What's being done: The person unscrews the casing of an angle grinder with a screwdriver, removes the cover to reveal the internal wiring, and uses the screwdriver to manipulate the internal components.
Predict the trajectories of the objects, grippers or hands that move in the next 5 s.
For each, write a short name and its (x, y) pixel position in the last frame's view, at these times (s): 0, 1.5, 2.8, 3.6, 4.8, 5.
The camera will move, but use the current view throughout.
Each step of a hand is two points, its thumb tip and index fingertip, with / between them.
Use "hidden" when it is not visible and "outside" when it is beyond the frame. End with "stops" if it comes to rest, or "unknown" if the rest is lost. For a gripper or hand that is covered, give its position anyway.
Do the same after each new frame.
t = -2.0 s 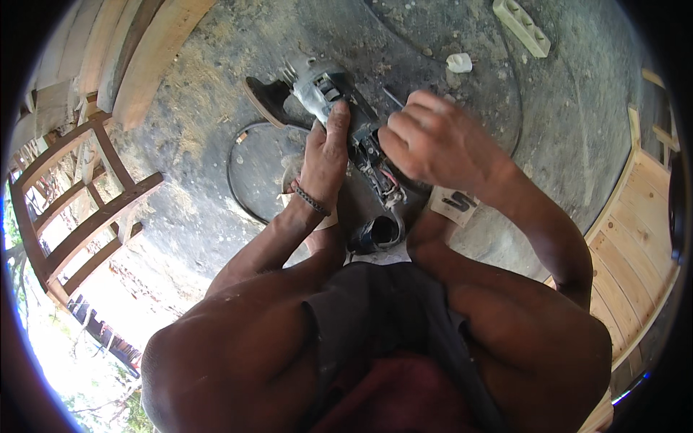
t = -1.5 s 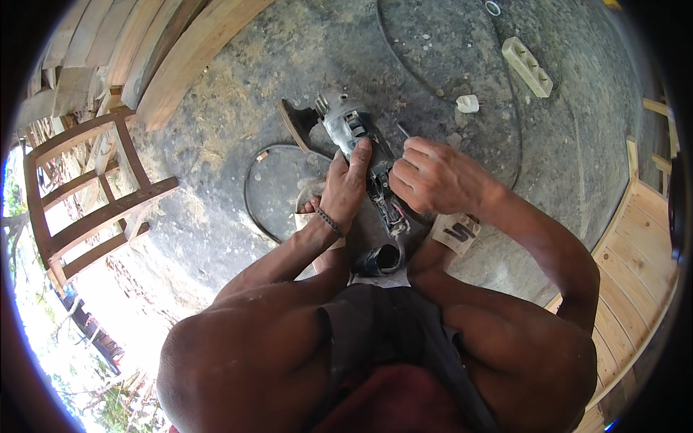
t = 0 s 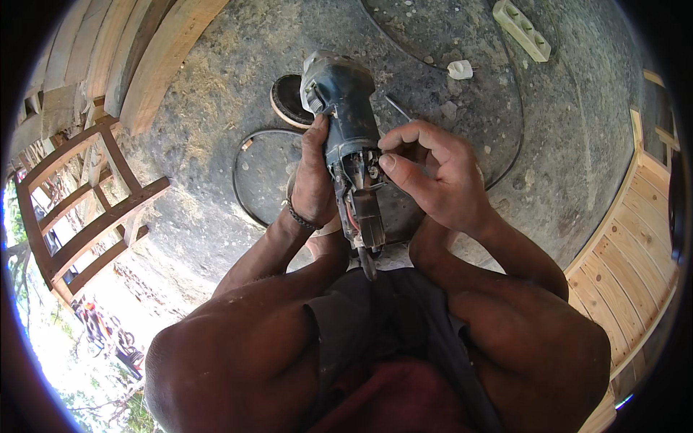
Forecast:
angle grinder with exposed wiring: (349, 135) (323, 113) (317, 112) (308, 101) stops
short thin piece of wire: hidden hidden hidden hidden (367, 114) (356, 155)
left hand: (303, 114)/(359, 124) (308, 111)/(313, 106) (277, 123)/(279, 125) (237, 206)/(235, 209) (351, 126)/(351, 118) (345, 165)/(341, 156)
right hand: (386, 163)/(382, 148) (352, 118)/(356, 111) (570, 47)/(569, 46) (569, 17)/(570, 15) (379, 117)/(376, 118) (365, 161)/(365, 159)

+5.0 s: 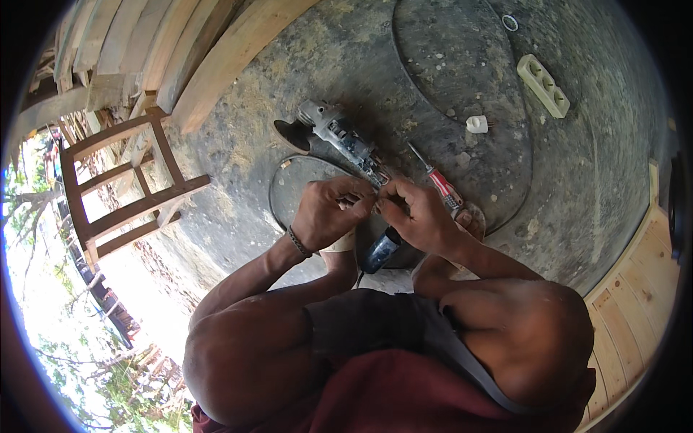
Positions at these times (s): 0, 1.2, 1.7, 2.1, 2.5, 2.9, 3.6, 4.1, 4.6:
short thin piece of wire: (377, 196) (380, 188) (382, 190) (381, 198) (378, 195) (383, 213) (401, 281) (392, 282) (385, 281)
left hand: (366, 203)/(365, 194) (367, 189)/(373, 185) (375, 196)/(372, 190) (372, 205)/(367, 202) (367, 198)/(363, 197) (273, 371)/(282, 367) outside outside outside
right hand: (383, 203)/(383, 201) (384, 199)/(385, 190) (386, 200)/(394, 199) (382, 210)/(395, 211) (383, 206)/(392, 204) (396, 358)/(413, 324) (393, 295)/(401, 265) (383, 295)/(392, 270) (374, 298)/(379, 272)

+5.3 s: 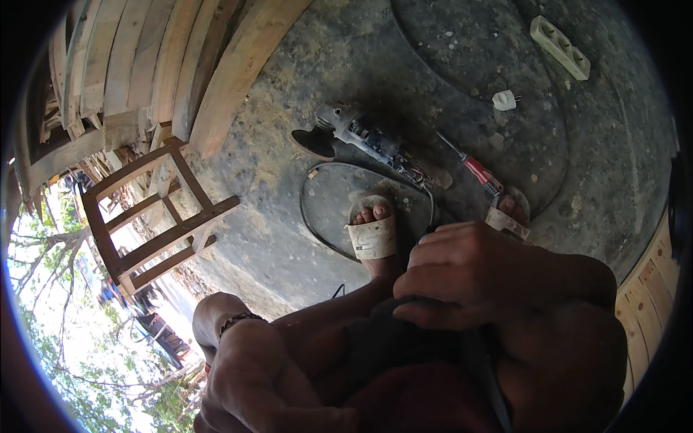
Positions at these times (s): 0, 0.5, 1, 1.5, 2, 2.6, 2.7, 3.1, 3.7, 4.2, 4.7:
angle grinder with exposed wiring: (369, 141) (369, 141) (369, 141) (369, 141) (369, 141) (369, 141) (369, 141) (369, 141) (369, 141) (379, 149) (381, 157)
short thin piece of wire: hidden hidden hidden hidden (407, 301) (402, 300) (399, 303) (414, 317) (442, 344) (472, 371) (424, 165)
left hand: outside (166, 396)/(175, 406) outside outside outside (511, 416)/(496, 410) (530, 386)/(512, 384) (341, 230)/(330, 225) (339, 198)/(332, 193) (369, 163)/(392, 131) (376, 184)/(391, 132)
right hand: (407, 313)/(414, 294) (406, 314)/(414, 294) (403, 315)/(413, 296) (407, 313)/(421, 297) (410, 313)/(410, 299) (408, 312)/(415, 294) (409, 313)/(412, 295) (463, 411)/(448, 389) (472, 430)/(447, 415) (493, 372)/(465, 359) (441, 171)/(442, 166)

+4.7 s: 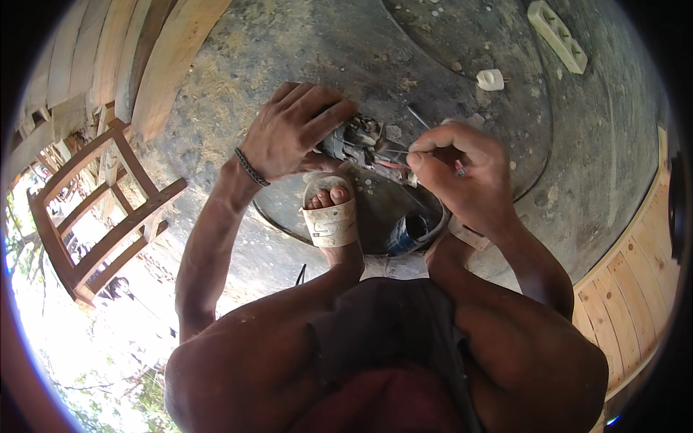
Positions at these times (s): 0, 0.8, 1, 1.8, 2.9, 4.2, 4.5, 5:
angle grinder with exposed wiring: (341, 139) (333, 183) (332, 183) (336, 180) (340, 179) (372, 210) stops
short thin piece of wire: (396, 152) (389, 164) (388, 165) (383, 162) (389, 161) (411, 216) (409, 213) (406, 211)
left hand: (334, 166)/(355, 106) (359, 206)/(380, 137) (358, 218)/(378, 136) (362, 209)/(376, 134) (362, 210)/(379, 136) (384, 223)/(392, 169) stops
right hand: (417, 160)/(419, 154) (419, 165)/(415, 159) (418, 165)/(413, 163) (408, 178)/(421, 167) (423, 175)/(418, 173) (436, 222)/(445, 217) (430, 219)/(444, 217) (423, 218)/(435, 221)

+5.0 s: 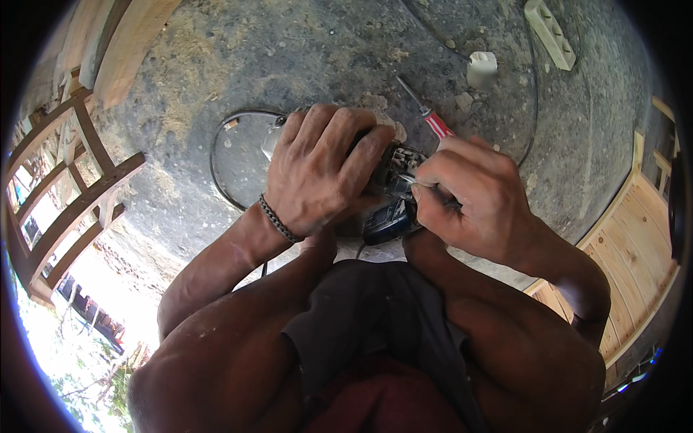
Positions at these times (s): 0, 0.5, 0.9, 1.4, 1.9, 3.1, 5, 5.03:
angle grinder with exposed wiring: (383, 168) (387, 167) (392, 170) (390, 167) (391, 166) (403, 150) (397, 135) (397, 136)
short thin piece of wire: (407, 179) (412, 169) (411, 169) (410, 168) (409, 167) (421, 154) (424, 129) (425, 129)
left hand: (379, 197)/(389, 129) (383, 189)/(395, 128) (381, 189)/(397, 130) (385, 191)/(397, 127) (384, 186)/(398, 126) (391, 154)/(406, 117) (391, 153)/(402, 109) (390, 153)/(403, 108)
right hand: (426, 186)/(441, 190) (431, 189)/(441, 185) (433, 188)/(437, 184) (438, 181)/(444, 186) (426, 175)/(430, 173) (438, 159)/(441, 150) (440, 152)/(431, 138) (440, 152)/(430, 138)

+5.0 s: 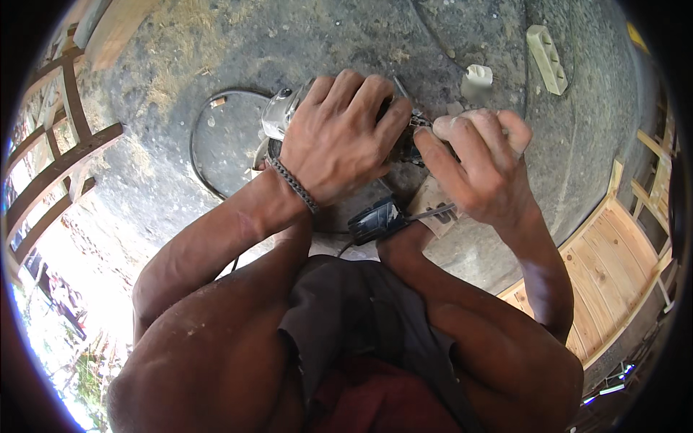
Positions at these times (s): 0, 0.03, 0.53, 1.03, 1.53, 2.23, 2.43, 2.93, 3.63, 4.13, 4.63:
short thin piece of wire: (422, 127) (423, 127) (413, 136) (395, 157) (419, 134) (418, 135) (423, 130) (416, 135) (414, 126) (425, 120) (437, 114)
right hand: (435, 151)/(428, 137) (434, 151)/(427, 136) (434, 142)/(426, 136) (420, 164)/(409, 156) (437, 146)/(433, 131) (439, 144)/(431, 135) (445, 138)/(438, 128) (438, 148)/(431, 138) (431, 142)/(430, 120) (429, 151)/(429, 137) (443, 143)/(433, 126)

